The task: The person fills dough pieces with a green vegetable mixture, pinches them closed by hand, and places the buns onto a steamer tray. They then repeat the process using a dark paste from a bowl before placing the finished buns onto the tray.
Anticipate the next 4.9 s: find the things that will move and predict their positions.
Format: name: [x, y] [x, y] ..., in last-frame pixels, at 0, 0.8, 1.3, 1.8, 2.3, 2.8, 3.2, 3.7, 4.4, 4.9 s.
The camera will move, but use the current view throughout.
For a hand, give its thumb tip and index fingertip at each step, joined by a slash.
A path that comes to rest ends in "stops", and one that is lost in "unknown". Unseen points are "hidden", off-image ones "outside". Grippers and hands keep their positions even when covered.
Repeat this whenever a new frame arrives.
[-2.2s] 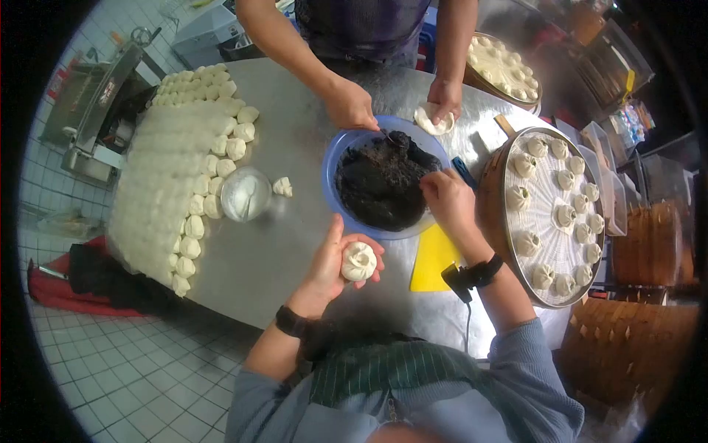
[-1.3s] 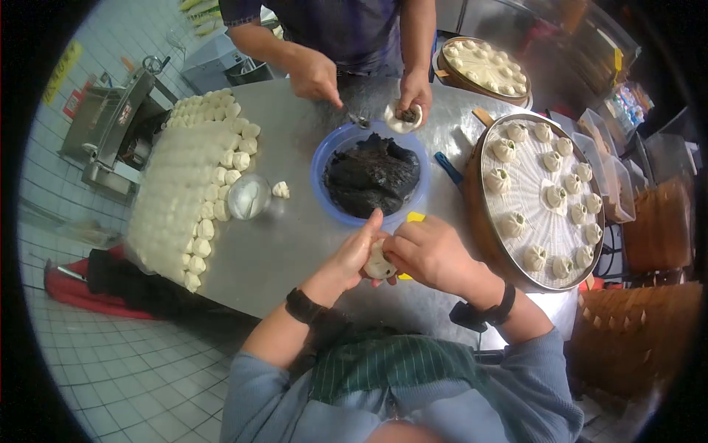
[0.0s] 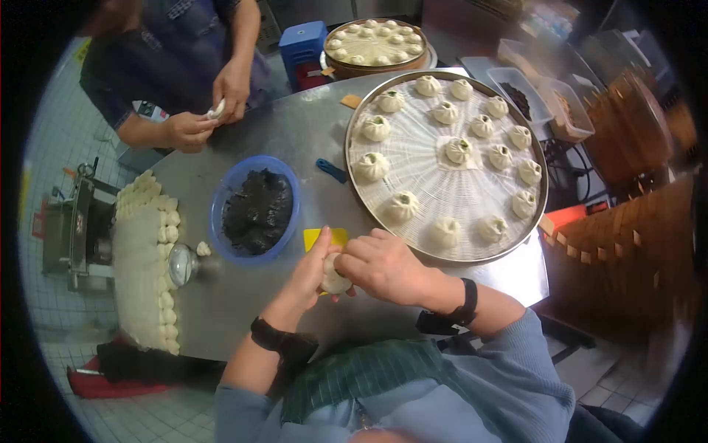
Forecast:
pleated white bun: [335, 274] [496, 176] [482, 186] stops
white dough piece / bun: [171, 281] [171, 281] [171, 281] [170, 287] [203, 313] [210, 303] [215, 296] [215, 303] [220, 308] [223, 283]
left hand: [324, 227]/[356, 258] [253, 261]/[284, 265] [172, 299]/[176, 299] [167, 290]/[167, 291] [199, 317]/[196, 309] [205, 306]/[212, 307] [209, 291]/[213, 294] [209, 301]/[215, 303] [208, 300]/[221, 291] [213, 278]/[225, 269]
right hand: [350, 278]/[341, 263] [477, 185]/[486, 167] [261, 231]/[251, 220] [186, 304]/[185, 293] [196, 310]/[203, 303] [212, 310]/[198, 295] [224, 327]/[211, 313] [224, 305]/[217, 298] [199, 252]/[192, 244] [240, 184]/[243, 182]

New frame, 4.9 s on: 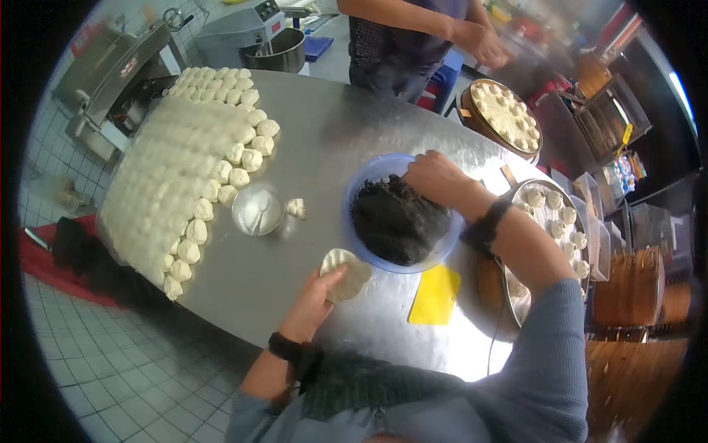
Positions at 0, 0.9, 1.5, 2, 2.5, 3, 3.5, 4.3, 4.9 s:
white dough piece / bun: [345, 275] [363, 262] [381, 213] [384, 227] [378, 226] [373, 249] [386, 286] [392, 312] [395, 313]
metal spoon: [401, 174] [430, 203] [420, 217] [422, 230] [420, 235] [431, 201] [456, 215] stops
left hand: [343, 265]/[351, 259] [357, 247]/[365, 243] [399, 223]/[393, 202] [396, 229]/[392, 209] [389, 227]/[381, 211] [370, 235]/[378, 227] [388, 271]/[393, 262] [397, 308]/[407, 296] [395, 300]/[408, 286]
right hand: [420, 185]/[422, 185] [439, 203]/[442, 204] [447, 226]/[445, 224] [452, 235]/[452, 233] [447, 239]/[453, 243] [440, 209]/[441, 203] [408, 285]/[409, 274] [409, 301]/[410, 288] [410, 305]/[415, 295]

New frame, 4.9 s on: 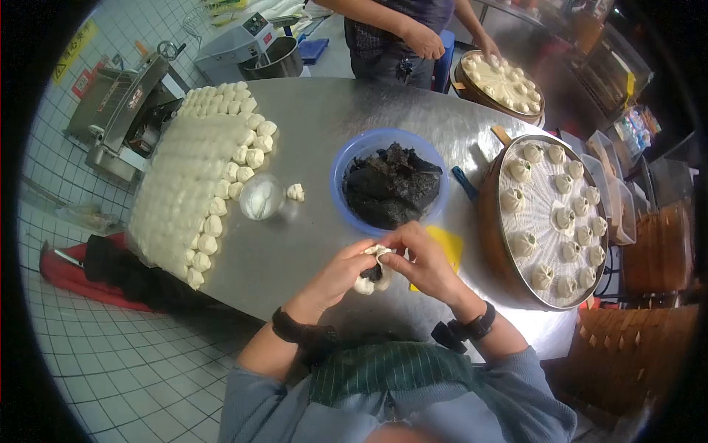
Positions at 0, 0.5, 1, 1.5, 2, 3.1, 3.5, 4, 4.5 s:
white dough piece / bun: [373, 269] [378, 269] [378, 264] [378, 257] [374, 255] [372, 257] [369, 265] [370, 264] [363, 272]
left hand: [373, 257]/[390, 245] [376, 266]/[392, 254] [378, 267]/[394, 252] [372, 254]/[387, 245] [373, 248]/[386, 234] [355, 220]/[389, 240] [365, 210]/[392, 252] [359, 216]/[390, 260] [356, 223]/[380, 273]
right hand: [384, 259]/[389, 248] [388, 255]/[391, 241] [386, 258]/[390, 246] [388, 252]/[390, 240] [385, 250]/[386, 238] [389, 257]/[388, 242] [383, 263]/[381, 250] [384, 260]/[383, 248] [385, 284]/[375, 269]

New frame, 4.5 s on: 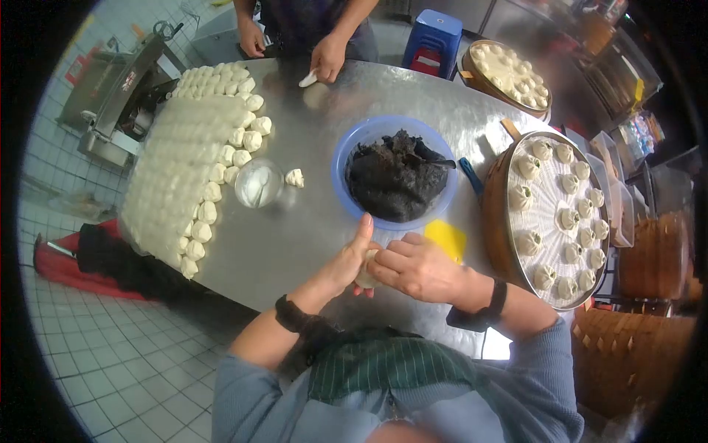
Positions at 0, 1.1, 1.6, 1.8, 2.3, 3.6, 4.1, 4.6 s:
white dough piece / bun: [368, 269] [368, 252] [421, 289] [449, 286] [556, 250] hidden hidden hidden
white dough piece: [231, 175] [231, 175] [231, 175] [231, 175] [231, 175] [231, 175] [229, 159] [221, 243]
left hand: [363, 217]/[386, 270] [347, 209]/[387, 246] [425, 230]/[438, 270] [452, 230]/[464, 268] [500, 224]/[497, 236] [220, 266]/[235, 264] [207, 251]/[220, 253] [219, 248]/[221, 232]
right hand: [392, 283]/[382, 267] [399, 230]/[398, 223] [435, 284]/[437, 270] [460, 287]/[460, 271] [547, 262]/[563, 235] [260, 221]/[261, 206] [225, 176]/[224, 170] [215, 241]/[225, 232]

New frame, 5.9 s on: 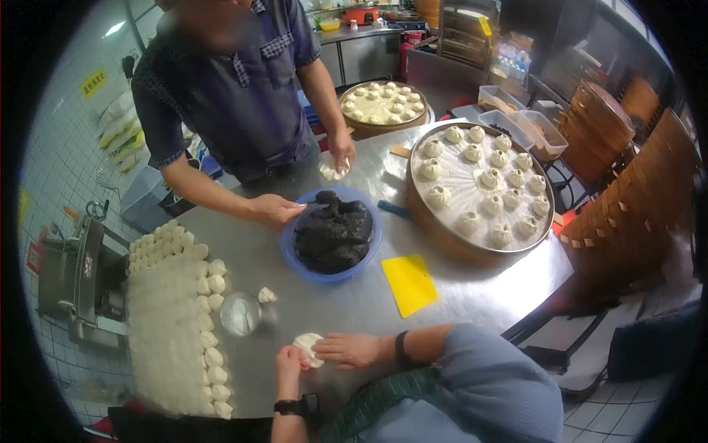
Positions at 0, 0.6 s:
right hand: [337, 370]/[316, 357] [312, 343]/[310, 333]

